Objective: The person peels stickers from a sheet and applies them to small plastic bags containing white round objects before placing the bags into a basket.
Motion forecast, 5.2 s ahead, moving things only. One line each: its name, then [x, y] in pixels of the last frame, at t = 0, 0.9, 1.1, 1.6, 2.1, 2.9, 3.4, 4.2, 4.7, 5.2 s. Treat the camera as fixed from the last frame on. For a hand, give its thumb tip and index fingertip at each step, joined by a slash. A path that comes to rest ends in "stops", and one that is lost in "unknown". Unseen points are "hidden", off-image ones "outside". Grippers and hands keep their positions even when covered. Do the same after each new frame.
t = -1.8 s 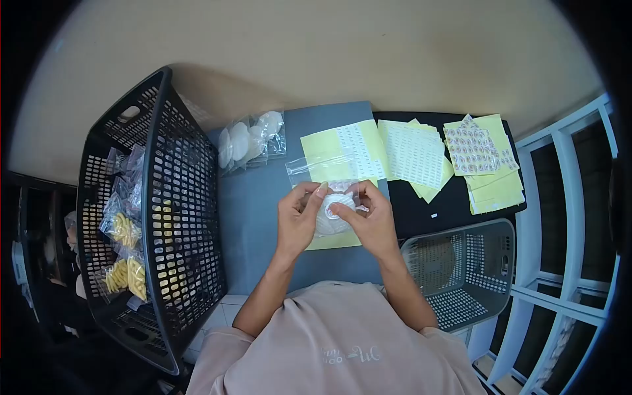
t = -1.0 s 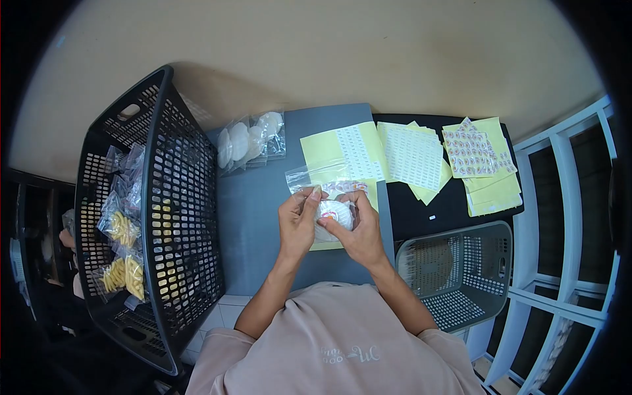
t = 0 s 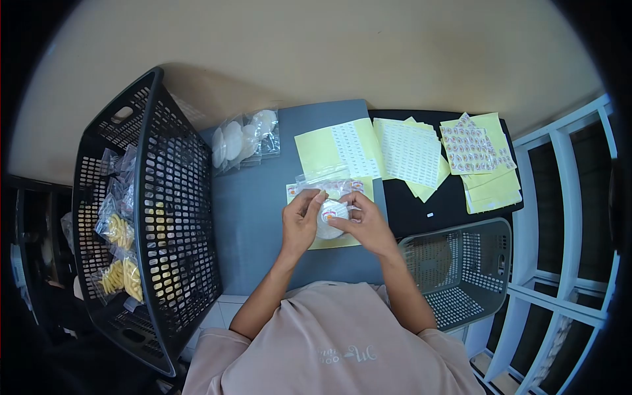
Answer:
clear zip bag of white round pads: [329, 207] [323, 177] [325, 178] [328, 177] [325, 185] [326, 189] [328, 192] [321, 210] [325, 236] [324, 233]
small white label sticker: hidden hidden hidden [383, 156] [315, 170] [313, 176] [313, 178] hidden hidden hidden
left hand: [319, 196]/[324, 195] [311, 156]/[322, 161] [312, 158]/[323, 168] [318, 163]/[328, 168] [315, 177]/[326, 154] [314, 189]/[326, 158] [309, 189]/[325, 160] [317, 183]/[322, 186] [327, 201]/[328, 214] [315, 202]/[315, 213]
right hand: [333, 222]/[336, 207] [379, 162]/[383, 160] [380, 162]/[384, 161] [381, 156]/[383, 155] [322, 175]/[324, 169] [321, 173]/[325, 168] [323, 174]/[328, 169] [343, 195]/[344, 194] [328, 209]/[332, 214] [326, 223]/[333, 232]

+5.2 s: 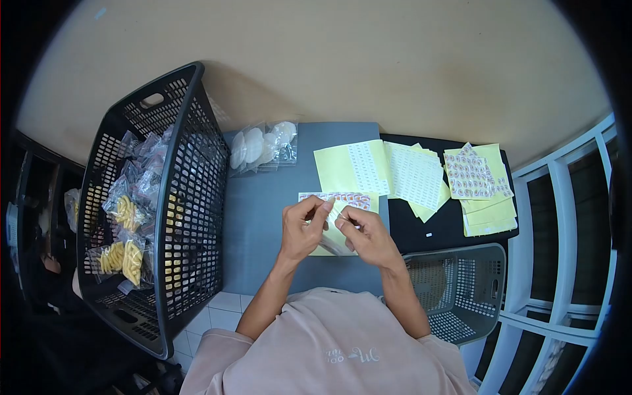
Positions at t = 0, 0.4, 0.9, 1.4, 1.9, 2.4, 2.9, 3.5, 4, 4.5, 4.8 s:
clear zip bag of white round pads: [336, 232] [288, 216] [358, 251] [333, 307] [379, 347] [397, 318] [403, 313] [399, 316] [397, 316] [397, 315] [403, 314]
left hand: [331, 203]/[329, 214] [262, 182]/[269, 199] [328, 226]/[337, 228] [322, 317]/[323, 310] [342, 363]/[347, 347] [416, 318]/[419, 315] [405, 302]/[407, 294] [402, 314]/[403, 309] [396, 312]/[395, 311] [398, 314]/[394, 312] [411, 315]/[406, 312]
right hand: [339, 223]/[344, 233] [385, 247]/[386, 258] [363, 262]/[361, 261] [334, 319]/[340, 310] [378, 356]/[383, 348] [406, 321]/[405, 320] [396, 319]/[401, 316] [398, 319]/[395, 320] [403, 312]/[401, 316] [406, 314]/[399, 311] [409, 313]/[400, 317]

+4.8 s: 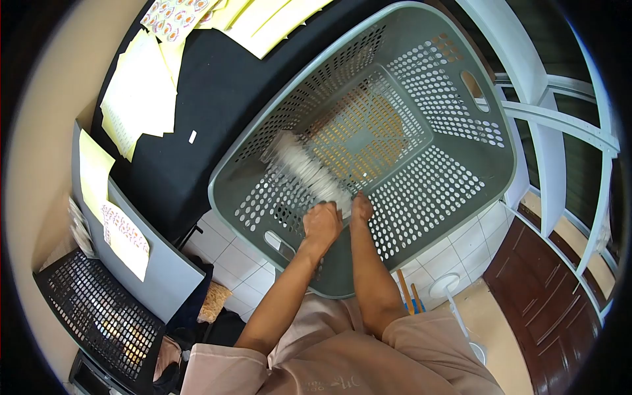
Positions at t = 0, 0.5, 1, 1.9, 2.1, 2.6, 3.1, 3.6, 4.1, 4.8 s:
clear zip bag of white round pads: [81, 233] [81, 233] [81, 233] [81, 233] [81, 233] [70, 261] [85, 307] [88, 305] [92, 298] [121, 315]
left hand: [339, 218]/[332, 213] [275, 245]/[264, 236] [280, 265]/[251, 249] [95, 275]/[87, 275] [88, 263]/[80, 263] [82, 309]/[79, 296] [85, 339]/[78, 327] [79, 328]/[78, 323] [82, 322]/[81, 315] [92, 327]/[94, 322]
right hand: [362, 190]/[359, 198] [346, 167]/[347, 169] [323, 164]/[328, 163] [333, 175]/[334, 169] [289, 201]/[298, 190] [88, 298]/[87, 280] [73, 342]/[65, 334] [79, 341]/[66, 334] [80, 332]/[70, 319] [98, 332]/[101, 326]

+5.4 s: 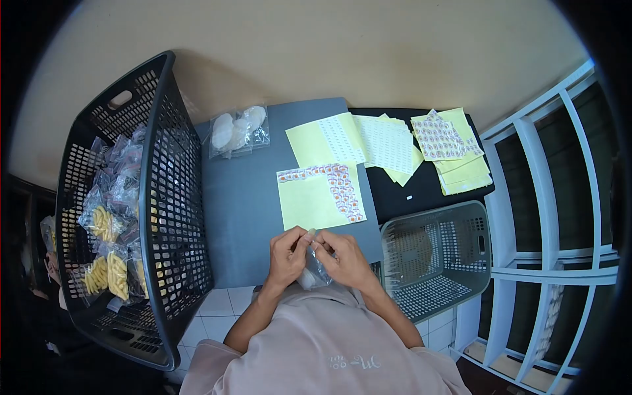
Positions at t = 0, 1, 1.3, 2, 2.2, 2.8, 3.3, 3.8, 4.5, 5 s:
clear zip bag of white round pads: [313, 267] [295, 249] [307, 250] [345, 253] [346, 253] [342, 257] [345, 254] [327, 241] [330, 225] [332, 220]
yellow sheet of round orange logo stickers: [320, 197] [320, 197] [324, 196] [352, 196] [352, 196] [343, 198] [345, 196] [336, 189] [331, 186] [324, 191]
round orange logo sticker: hidden hidden hidden hidden hidden hidden hidden hidden [355, 207] [370, 207]
left hand: [310, 233]/[308, 242] [285, 206]/[288, 224] [305, 209]/[316, 214] [341, 210]/[351, 219] [341, 209]/[351, 215] [337, 217]/[345, 215] [338, 214]/[346, 214] [324, 201]/[334, 209] [314, 186]/[319, 200] [311, 185]/[316, 197]
right hand: [317, 244]/[323, 249] [346, 225]/[351, 233] [347, 214]/[351, 200] [379, 212]/[387, 205] [377, 212]/[382, 207] [369, 210]/[377, 208] [375, 209]/[378, 207] [363, 207]/[365, 208] [358, 209]/[359, 209] [374, 210]/[375, 207]

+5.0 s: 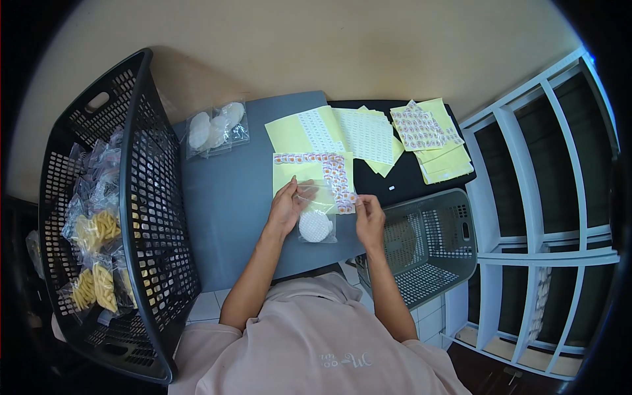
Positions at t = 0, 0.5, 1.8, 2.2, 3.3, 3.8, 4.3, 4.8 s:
clear zip bag of white round pads: [316, 214] [308, 192] [257, 189] [254, 191] [261, 191] [263, 192] [275, 194] [276, 195]
round orange logo sticker: [354, 199] [348, 161] [271, 210] [264, 204] [274, 200] [275, 204] [283, 206] [282, 205]
left hand: [294, 180]/[299, 192] [280, 168]/[293, 159] [247, 172]/[263, 177] [244, 176]/[263, 181] [252, 178]/[271, 181] [253, 181]/[273, 184] [266, 184]/[281, 187] [265, 181]/[282, 186]
right hand: [358, 202]/[359, 199] [321, 195]/[347, 168] [283, 206]/[285, 200] [273, 201]/[276, 196] [280, 196]/[290, 195] [280, 200]/[295, 190] [280, 202]/[292, 189] [272, 212]/[283, 182]

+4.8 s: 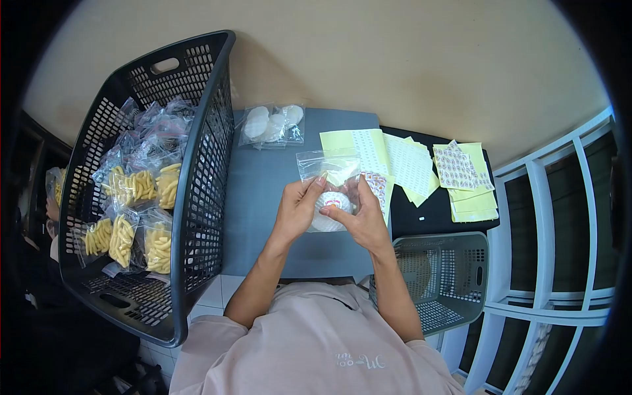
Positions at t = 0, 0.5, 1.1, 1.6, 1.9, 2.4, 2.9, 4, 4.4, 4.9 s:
clear zip bag of white round pads: [330, 196] [336, 202] [338, 209] [345, 215] [354, 255] [361, 254] [375, 243] [353, 256] [350, 256] [363, 253]
round orange logo sticker: [333, 205] [336, 210] [339, 218] [342, 228] [353, 262] [357, 264] hidden hidden [341, 263] hidden
left hand: [323, 180]/[335, 189] [332, 187]/[337, 195] [333, 194]/[339, 200] [337, 201]/[339, 210] [361, 236]/[359, 242] [368, 222]/[366, 235] [364, 226]/[367, 230] [362, 238]/[356, 244] [358, 227]/[351, 237] [363, 224]/[356, 238]
right hand: [324, 209]/[339, 185] [335, 211]/[341, 198] [346, 219]/[344, 205] [346, 229]/[347, 214] [379, 231]/[376, 229] [382, 237]/[378, 238] [394, 248]/[394, 246] [368, 248]/[371, 243] [365, 246]/[369, 247] [377, 250]/[382, 255]

